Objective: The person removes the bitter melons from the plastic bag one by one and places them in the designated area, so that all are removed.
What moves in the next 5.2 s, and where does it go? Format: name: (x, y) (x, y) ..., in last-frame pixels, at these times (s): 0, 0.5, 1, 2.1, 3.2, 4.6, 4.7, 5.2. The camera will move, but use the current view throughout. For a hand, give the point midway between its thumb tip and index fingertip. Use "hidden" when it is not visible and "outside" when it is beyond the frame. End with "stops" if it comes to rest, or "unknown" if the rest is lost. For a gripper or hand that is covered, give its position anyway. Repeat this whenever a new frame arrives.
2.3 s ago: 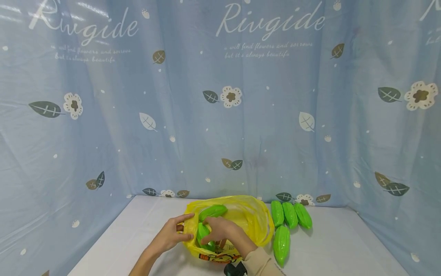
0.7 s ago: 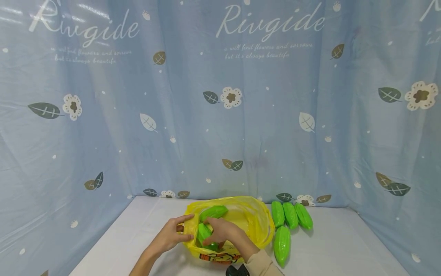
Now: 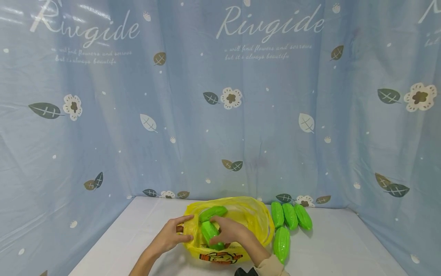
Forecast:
green bitter melon: (212, 235) (218, 230) (226, 224) (248, 226) (274, 231) (294, 235) (295, 236) (301, 241)
right hand: (207, 236) (214, 228) (222, 221) (246, 222) (272, 225) (294, 227) (295, 227) (299, 234)

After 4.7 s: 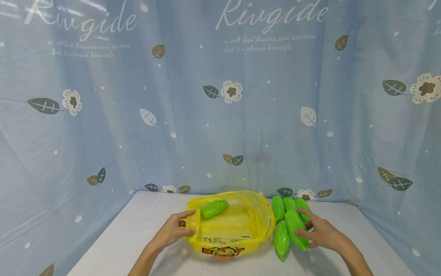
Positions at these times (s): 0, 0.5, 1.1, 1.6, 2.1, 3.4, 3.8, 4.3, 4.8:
green bitter melon: (296, 230) (302, 236) (302, 239) stops
right hand: (296, 222) (300, 229) (300, 233) (298, 235) (299, 235) (301, 227) (298, 224) (288, 219) (274, 211)

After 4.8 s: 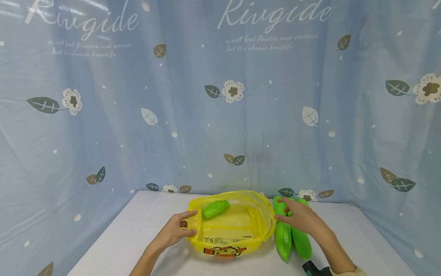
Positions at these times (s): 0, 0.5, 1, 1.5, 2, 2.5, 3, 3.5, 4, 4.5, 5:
right hand: (275, 212) (263, 208) (251, 208) (238, 214) (229, 219) (223, 219) (215, 218) (212, 217) stops

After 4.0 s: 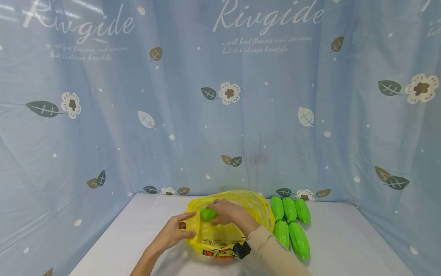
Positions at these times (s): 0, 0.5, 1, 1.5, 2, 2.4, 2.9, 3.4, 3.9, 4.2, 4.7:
green bitter melon: (213, 212) (213, 213) (213, 215) (214, 218) (216, 220) (215, 220) (216, 220) (218, 220) (222, 218) (227, 218) (231, 219)
right hand: (206, 219) (205, 219) (207, 219) (210, 221) (209, 221) (209, 221) (210, 221) (212, 220) (215, 218) (220, 217) (224, 219)

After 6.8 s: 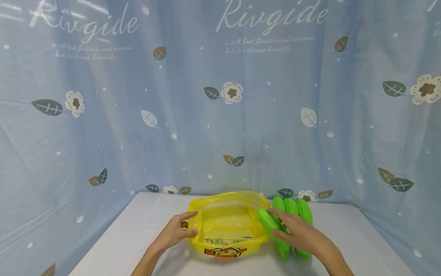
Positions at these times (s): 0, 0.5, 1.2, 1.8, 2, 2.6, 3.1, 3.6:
green bitter melon: (274, 227) (290, 229) (312, 233) (318, 242) stops
right hand: (269, 224) (285, 225) (308, 228) (312, 234) stops

